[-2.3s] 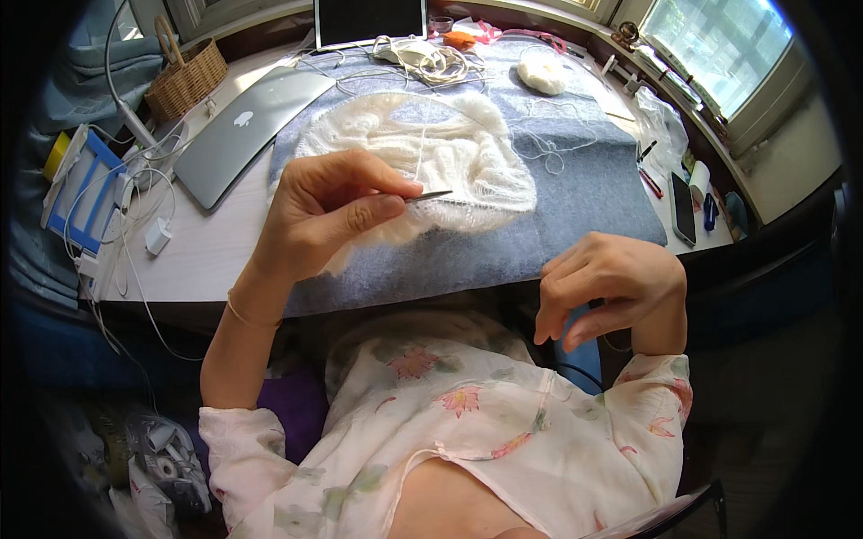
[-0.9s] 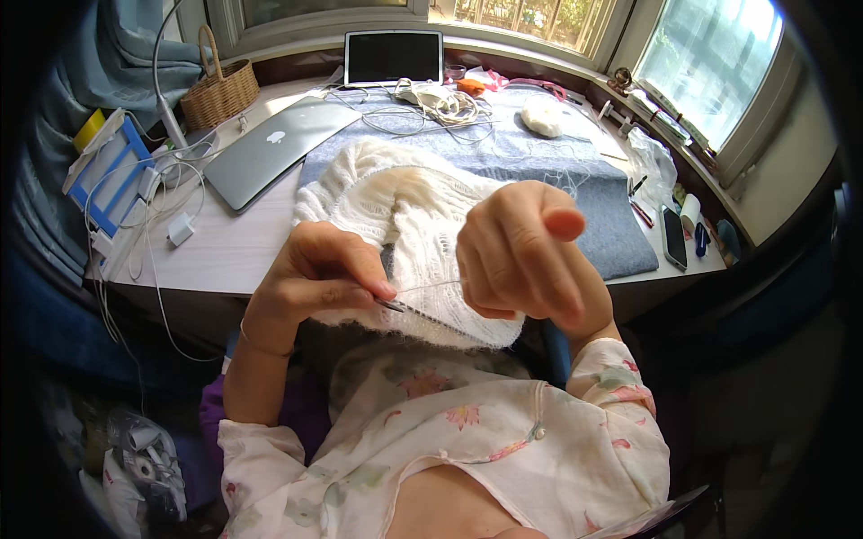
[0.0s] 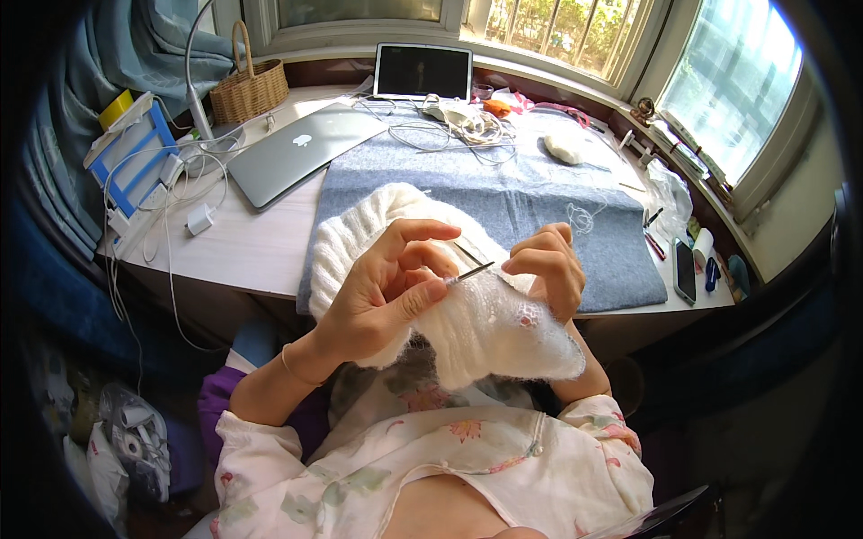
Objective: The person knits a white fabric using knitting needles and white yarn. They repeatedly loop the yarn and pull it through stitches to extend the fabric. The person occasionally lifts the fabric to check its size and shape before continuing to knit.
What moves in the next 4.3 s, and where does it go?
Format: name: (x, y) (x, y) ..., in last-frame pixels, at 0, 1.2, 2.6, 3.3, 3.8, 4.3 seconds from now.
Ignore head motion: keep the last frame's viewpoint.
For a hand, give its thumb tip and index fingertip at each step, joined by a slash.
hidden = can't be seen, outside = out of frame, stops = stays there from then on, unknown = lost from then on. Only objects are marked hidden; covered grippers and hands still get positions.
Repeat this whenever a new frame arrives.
white knitted fabric: (438, 283) (427, 284) (430, 285) (431, 282) (431, 283) (421, 288)
metal knitting needle: (465, 275) (443, 259) (445, 258) (439, 255) (444, 257) (463, 278)
metal knitting needle: (502, 279) (464, 278) (465, 267) (462, 262) (467, 273) (474, 280)
left hand: (445, 290)/(453, 234) (437, 270)/(448, 256) (438, 268)/(443, 261) (431, 264)/(441, 250) (436, 269)/(450, 254) (454, 288)/(459, 284)
right hand: (484, 290)/(505, 263) (480, 305)/(483, 282) (474, 294)/(482, 268) (474, 291)/(475, 264) (475, 304)/(490, 281) (463, 318)/(458, 247)

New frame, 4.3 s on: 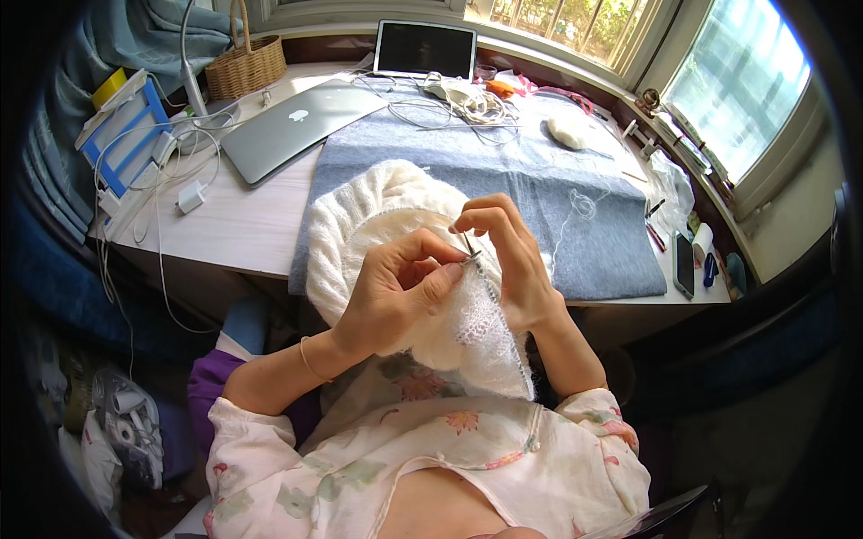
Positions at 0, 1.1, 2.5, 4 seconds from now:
white knitted fabric: (421, 269) (427, 266) (429, 265) (443, 266)
metal knitting needle: (465, 260) (443, 233) (443, 231) (464, 259)
left hand: (456, 271)/(461, 267) (440, 246)/(446, 234) (436, 246)/(443, 235) (453, 275)/(467, 259)
right hand: (464, 303)/(461, 228) (480, 283)/(491, 259) (483, 280)/(498, 256) (492, 288)/(498, 243)

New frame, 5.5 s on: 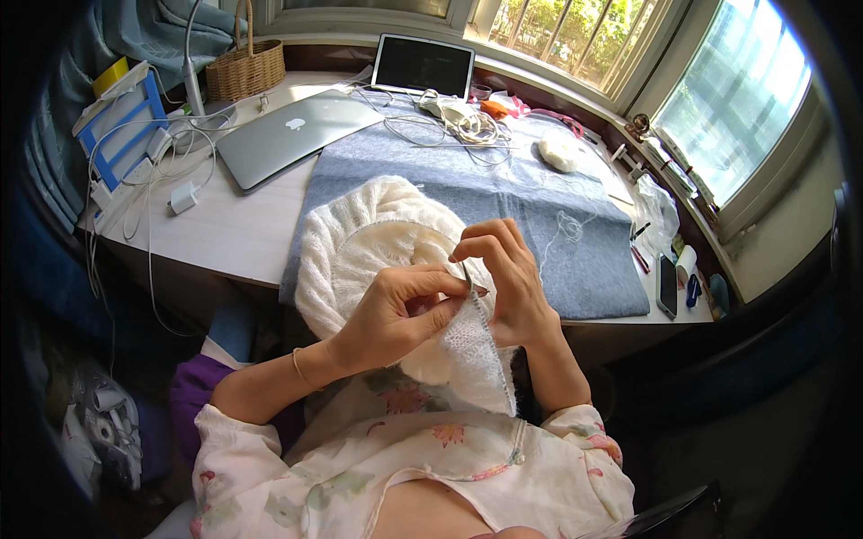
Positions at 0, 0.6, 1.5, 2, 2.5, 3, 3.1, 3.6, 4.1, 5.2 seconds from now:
white knitted fabric: (405, 280) (426, 279) (420, 282) (427, 284) (417, 288) (427, 282) (429, 281) (427, 283) (428, 281) (434, 281)
metal knitting needle: (462, 290) (440, 254) (459, 277) (451, 268) (466, 292) (447, 258) (445, 255) (450, 264) (450, 264) (437, 251)
metal knitting needle: (476, 296) (466, 273) (473, 278) (467, 278) (482, 292) (469, 276) (468, 271) (472, 271) (478, 266) (460, 269)
left hand: (456, 308)/(468, 299) (431, 266)/(440, 259) (450, 293)/(468, 278) (439, 274)/(451, 262) (458, 304)/(473, 295) (440, 270)/(451, 257) (437, 267)/(446, 256) (443, 274)/(454, 261) (447, 277)/(458, 261) (435, 266)/(444, 253)
right hand: (473, 309)/(462, 257) (485, 304)/(483, 268) (475, 302)/(491, 259) (485, 310)/(486, 277) (472, 315)/(470, 267) (478, 300)/(484, 278) (477, 295)/(484, 273) (475, 304)/(485, 263) (479, 293)/(498, 271) (472, 298)/(478, 268)

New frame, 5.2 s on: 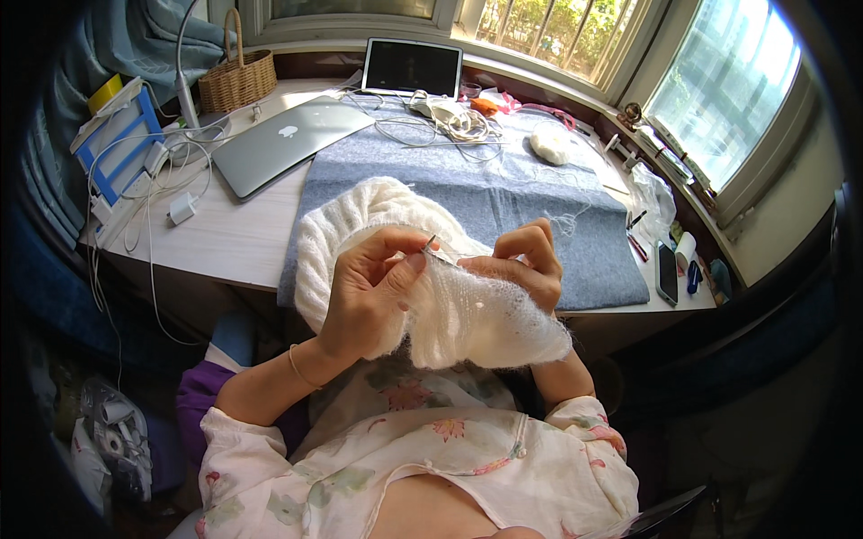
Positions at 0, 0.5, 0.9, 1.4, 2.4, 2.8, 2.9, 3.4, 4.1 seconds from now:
metal knitting needle: (426, 247) (427, 244) (452, 273) (436, 256) (447, 267) (435, 254) (440, 262) (451, 277) (440, 261)
metal knitting needle: (450, 263) (453, 264) (462, 276) (453, 272) (463, 268) (451, 270) (456, 260) (472, 276) (463, 275)
left hand: (425, 261)/(434, 248) (424, 259)/(432, 241) (441, 283)/(448, 274) (430, 270)/(439, 255) (442, 280)/(449, 269) (430, 268)/(441, 256) (438, 274)/(450, 265) (445, 290)/(456, 277) (436, 276)/(449, 261)
right hand: (464, 291)/(468, 261) (469, 294)/(481, 266) (448, 314)/(446, 250) (459, 301)/(462, 267) (454, 289)/(466, 239) (460, 296)/(459, 265) (462, 285)/(468, 258) (458, 295)/(469, 236) (471, 305)/(471, 267)

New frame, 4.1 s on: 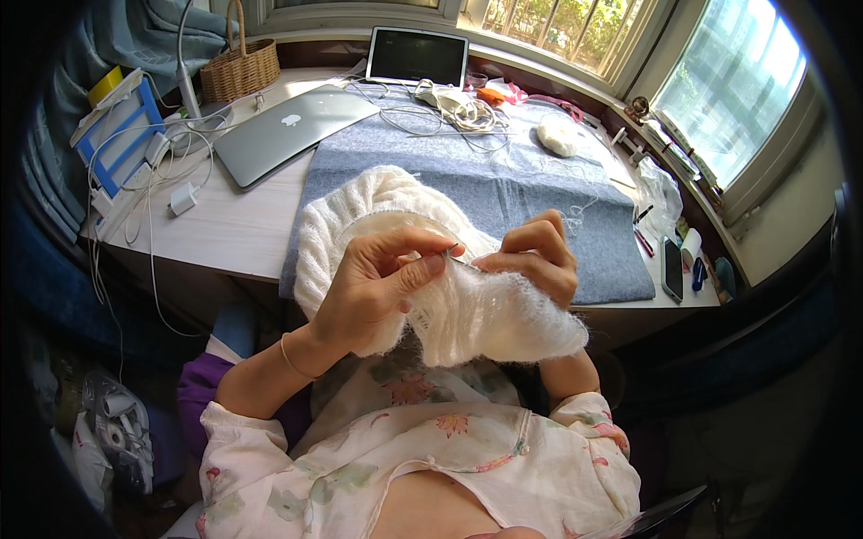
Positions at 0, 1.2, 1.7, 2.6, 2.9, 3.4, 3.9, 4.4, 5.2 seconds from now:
white knitted fabric: (429, 269) (431, 269) (432, 270) (414, 272) (436, 271) (426, 273) (417, 274) stops
metal knitting needle: (446, 252) (453, 259) (452, 257) (459, 275) (439, 259) (467, 281) (461, 268) (467, 279) (468, 282)
metal knitting needle: (469, 267) (480, 254) (464, 262) (470, 273) (463, 267) (484, 284) (492, 274) (484, 280) (486, 297)
left hand: (442, 267)/(456, 253) (449, 271)/(461, 258) (446, 269)/(460, 257) (451, 287)/(466, 273) (437, 266)/(453, 260) (455, 293)/(468, 278) (454, 285)/(470, 268) (457, 295)/(474, 280) (463, 294)/(474, 284)
right hand: (478, 298)/(478, 259) (487, 288)/(499, 249) (476, 293)/(481, 260) (463, 292)/(458, 244) (477, 299)/(478, 266) (468, 294)/(468, 247) (474, 290)/(488, 255) (473, 317)/(470, 247) (470, 320)/(468, 254)

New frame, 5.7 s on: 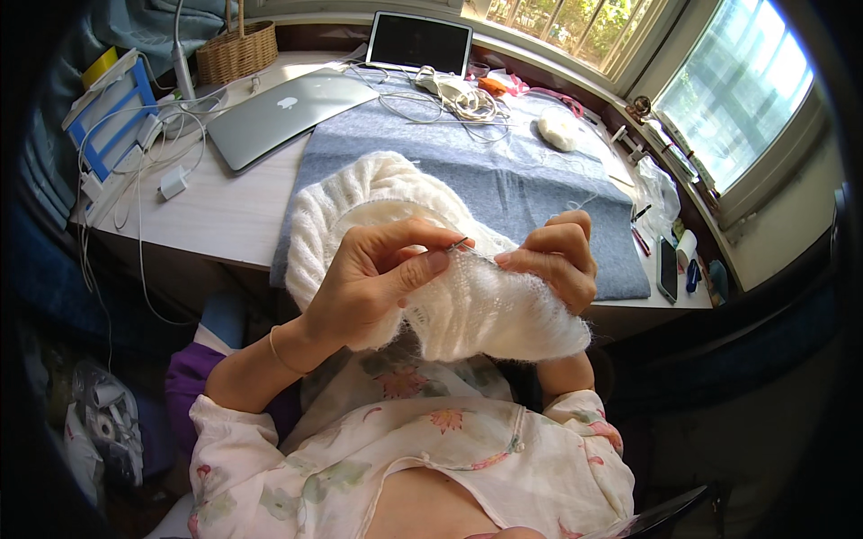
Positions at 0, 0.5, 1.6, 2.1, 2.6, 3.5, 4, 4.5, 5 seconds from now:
metal knitting needle: (454, 247) (459, 252) (465, 269) (446, 233) (461, 255) (458, 251) (432, 222) (451, 247) (462, 263)
metal knitting needle: (485, 260) (468, 252) (481, 269) (470, 254) (472, 254) (466, 239) (462, 243) (466, 250) (438, 274)
left hand: (445, 263)/(465, 249) (448, 271)/(469, 253) (455, 283)/(471, 269) (437, 250)/(449, 233) (453, 272)/(464, 258) (449, 262)/(464, 253) (429, 243)/(434, 229) (443, 264)/(452, 248) (450, 282)/(477, 244)
right hand: (487, 290)/(499, 253) (474, 285)/(490, 248) (461, 289)/(460, 242) (475, 284)/(482, 252) (458, 275)/(472, 236) (471, 276)/(492, 247) (478, 275)/(493, 252) (467, 279)/(484, 232) (455, 299)/(463, 275)

